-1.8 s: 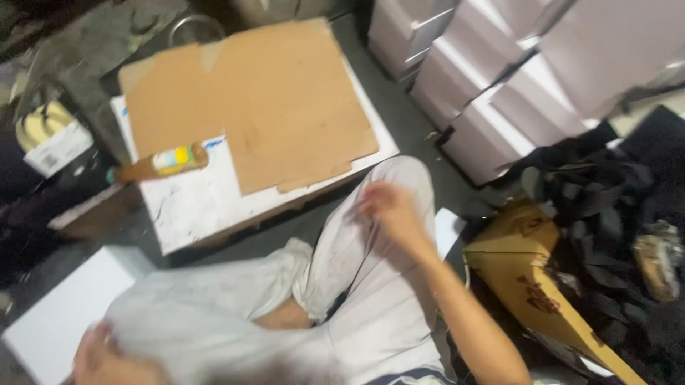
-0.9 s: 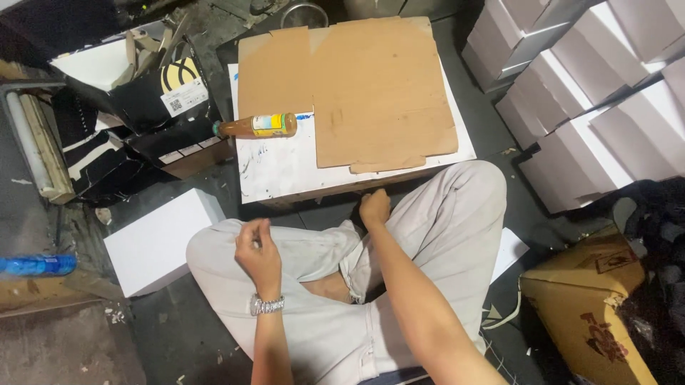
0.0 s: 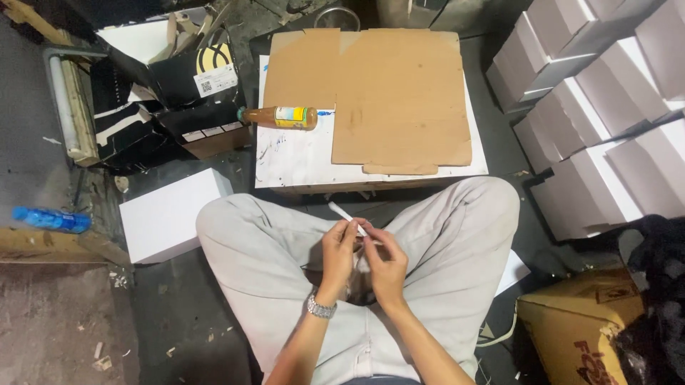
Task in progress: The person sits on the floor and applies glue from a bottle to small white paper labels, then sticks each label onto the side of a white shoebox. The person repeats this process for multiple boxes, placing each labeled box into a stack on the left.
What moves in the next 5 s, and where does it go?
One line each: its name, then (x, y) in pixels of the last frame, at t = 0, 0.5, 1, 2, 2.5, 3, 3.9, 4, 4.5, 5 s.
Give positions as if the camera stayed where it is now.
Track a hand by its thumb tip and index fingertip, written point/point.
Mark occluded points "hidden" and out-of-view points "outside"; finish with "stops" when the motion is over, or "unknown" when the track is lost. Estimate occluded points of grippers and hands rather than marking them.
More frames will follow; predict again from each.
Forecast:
amber glue bottle with yellow label: (279, 117) (279, 117) (279, 117) (438, 87) (394, 79) (379, 90) (376, 97) (380, 112) (373, 98) (378, 87)
narrow white paper label: (347, 218) (358, 169) (353, 131) (351, 131) (362, 138) (363, 145) stops
left hand: (358, 222)/(368, 221) (362, 190)/(363, 184) (351, 162)/(352, 148) (333, 139)/(340, 124) (362, 108)/(359, 104) (363, 111)/(358, 107) (361, 108)/(359, 107) stops
right hand: (367, 236)/(368, 226) (358, 161)/(358, 159) (357, 118)/(363, 109) (453, 81)/(467, 66) (388, 73)/(399, 58) (364, 91)/(380, 74) (369, 94)/(380, 80) (365, 112)/(379, 96) (364, 93)/(375, 83) (369, 83)/(378, 65)

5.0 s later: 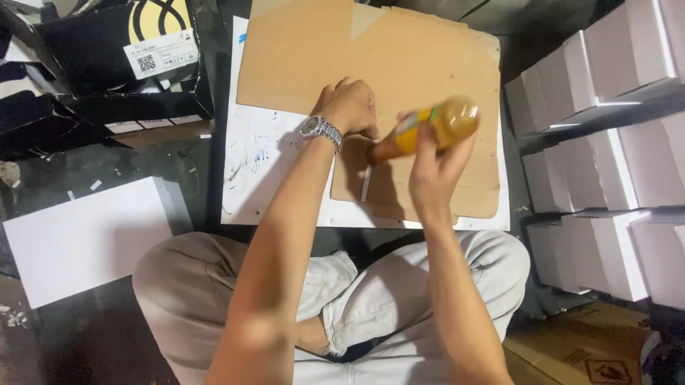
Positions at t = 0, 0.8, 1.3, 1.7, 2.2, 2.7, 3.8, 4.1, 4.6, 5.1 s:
amber glue bottle with yellow label: (424, 130) (407, 110) (400, 165) (406, 128) (434, 130) (419, 233) (440, 188) (556, 214) (471, 137) (443, 101)
left hand: (379, 122)/(374, 121) (380, 116)/(378, 118) (370, 140)/(369, 123) (368, 130)/(371, 121) (369, 135)/(371, 124) (369, 140)/(369, 123) (365, 134)/(370, 125) (369, 139)/(369, 125) (379, 129)/(381, 131) (376, 126)/(374, 118)
right hand: (416, 126)/(436, 105) (393, 95)/(393, 103) (379, 154)/(393, 156) (394, 106)/(400, 117) (423, 111)/(455, 103) (415, 229)/(420, 209) (447, 175)/(454, 154) (590, 237)/(612, 183) (489, 118)/(480, 117) (438, 81)/(446, 74)

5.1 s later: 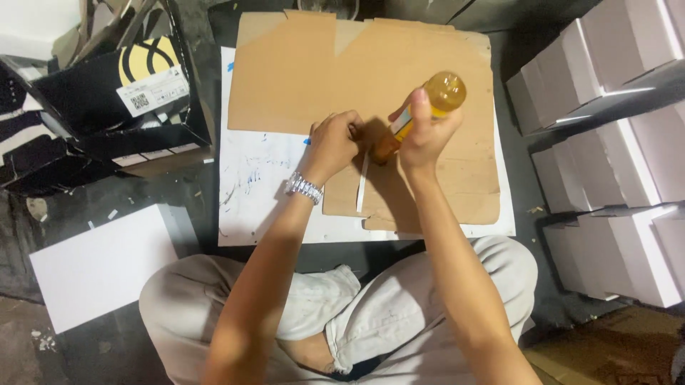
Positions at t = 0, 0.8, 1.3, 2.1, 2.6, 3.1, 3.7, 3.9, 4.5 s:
amber glue bottle with yellow label: (421, 113) (403, 120) (425, 94) (390, 116) (387, 119) (527, 156) (374, 172) (307, 183) (233, 191)
narrow white paper label: (363, 180) (362, 189) (358, 182) (356, 184) (356, 185) (353, 187) (300, 258) (261, 329) hidden
left hand: (364, 141)/(362, 133) (365, 224)/(363, 210) (358, 225)/(357, 211) (356, 224)/(358, 212) (354, 224)/(355, 212) (351, 231)/(350, 207) (287, 293)/(282, 277) (231, 346)/(222, 327) outside
right hand: (412, 94)/(422, 86) (384, 104)/(387, 108) (434, 70)/(435, 75) (373, 95)/(387, 91) (379, 92)/(379, 104) (626, 149)/(604, 126) (423, 202)/(406, 191) (333, 216)/(319, 191) (267, 203)/(267, 179)

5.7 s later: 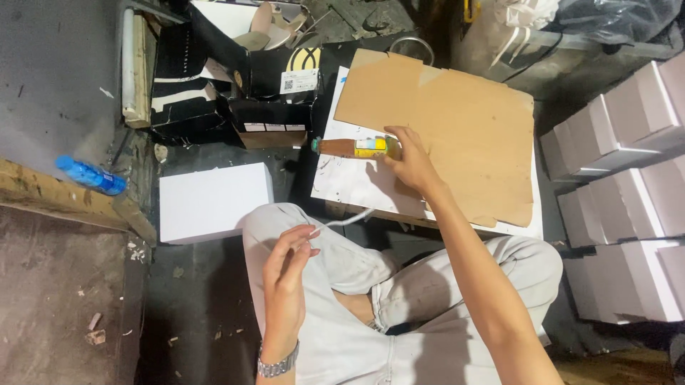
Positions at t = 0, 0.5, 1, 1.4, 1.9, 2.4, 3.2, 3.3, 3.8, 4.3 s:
narrow white paper label: (346, 220) (362, 223) (352, 222) (356, 226) (356, 228) (356, 230) (348, 225) (352, 222) (340, 223) (390, 230)
white shoebox: hidden hidden outside outside outside (653, 164) (505, 189) (505, 189) (468, 163) (481, 164)
left hand: (306, 247)/(314, 233) (324, 246)/(328, 232) (338, 244)/(329, 227) (340, 250)/(335, 234) (341, 253)/(336, 235) (340, 255)/(336, 236) (332, 247)/(328, 231) (335, 245)/(331, 229) (334, 247)/(331, 231) (383, 255)/(384, 236)
right hand: (385, 158)/(384, 131) (399, 163)/(399, 140) outside outside outside outside (602, 214)/(634, 208) (595, 220)/(615, 223) (528, 141)/(527, 130) (526, 159)/(525, 151)

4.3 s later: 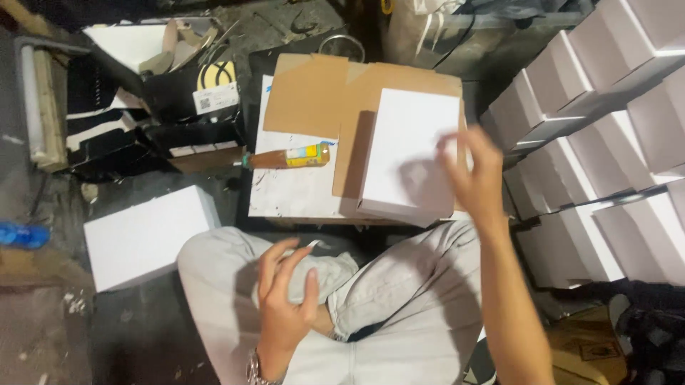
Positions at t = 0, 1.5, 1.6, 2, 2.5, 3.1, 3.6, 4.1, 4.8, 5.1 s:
narrow white paper label: (314, 244) (414, 281) (412, 282) (409, 285) (415, 275) (405, 234) (420, 228) (438, 263) (347, 322) (368, 311)
white shoebox: (411, 155) (411, 155) (411, 155) (411, 155) (411, 155) (411, 155) (414, 155) (391, 227) (330, 311) (352, 307)
left hand: (309, 271)/(309, 251) (383, 306)/(377, 276) (379, 297)/(378, 280) (371, 292)/(373, 288) (374, 279)/(378, 276) (375, 234)/(377, 231) (386, 228)/(387, 228) (387, 271)/(391, 271) (299, 365)/(303, 362) (327, 347)/(331, 345)
right hand: (439, 149)/(438, 141) (436, 287)/(431, 283) (437, 286)/(432, 284) (443, 281)/(436, 283) (451, 273)/(450, 274) (436, 238)/(438, 237) (452, 226)/(452, 226) (489, 257)/(490, 258) (393, 295)/(393, 292) (415, 286)/(411, 285)

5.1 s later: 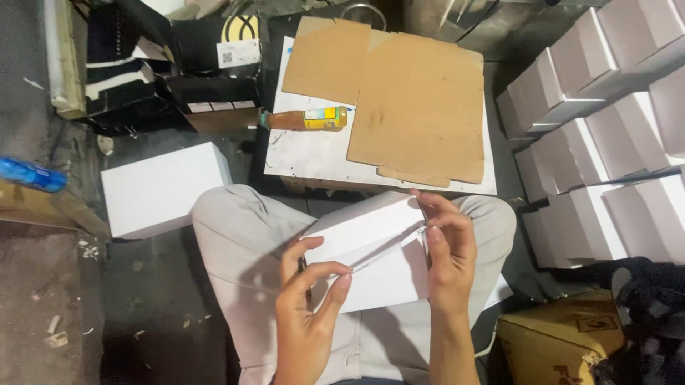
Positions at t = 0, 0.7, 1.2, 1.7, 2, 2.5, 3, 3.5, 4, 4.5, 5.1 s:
narrow white paper label: (386, 247) (367, 225) stops
white shoebox: (367, 251) (353, 239) (354, 235) stops
left hand: (346, 277)/(349, 277) (322, 240)/(328, 240) (319, 232)/(319, 231) (319, 231)/(317, 231) (320, 231)/(319, 231) (324, 233)/(323, 232) stops
right hand: (433, 226)/(429, 225) (413, 215)/(411, 216) (409, 219)/(408, 223) (408, 218)/(407, 223) (411, 219)/(407, 226) (413, 220)/(414, 225) (413, 218)/(415, 223) (413, 218)/(417, 226) (412, 219)/(418, 227) (413, 218)/(421, 228) (424, 222)/(426, 228)

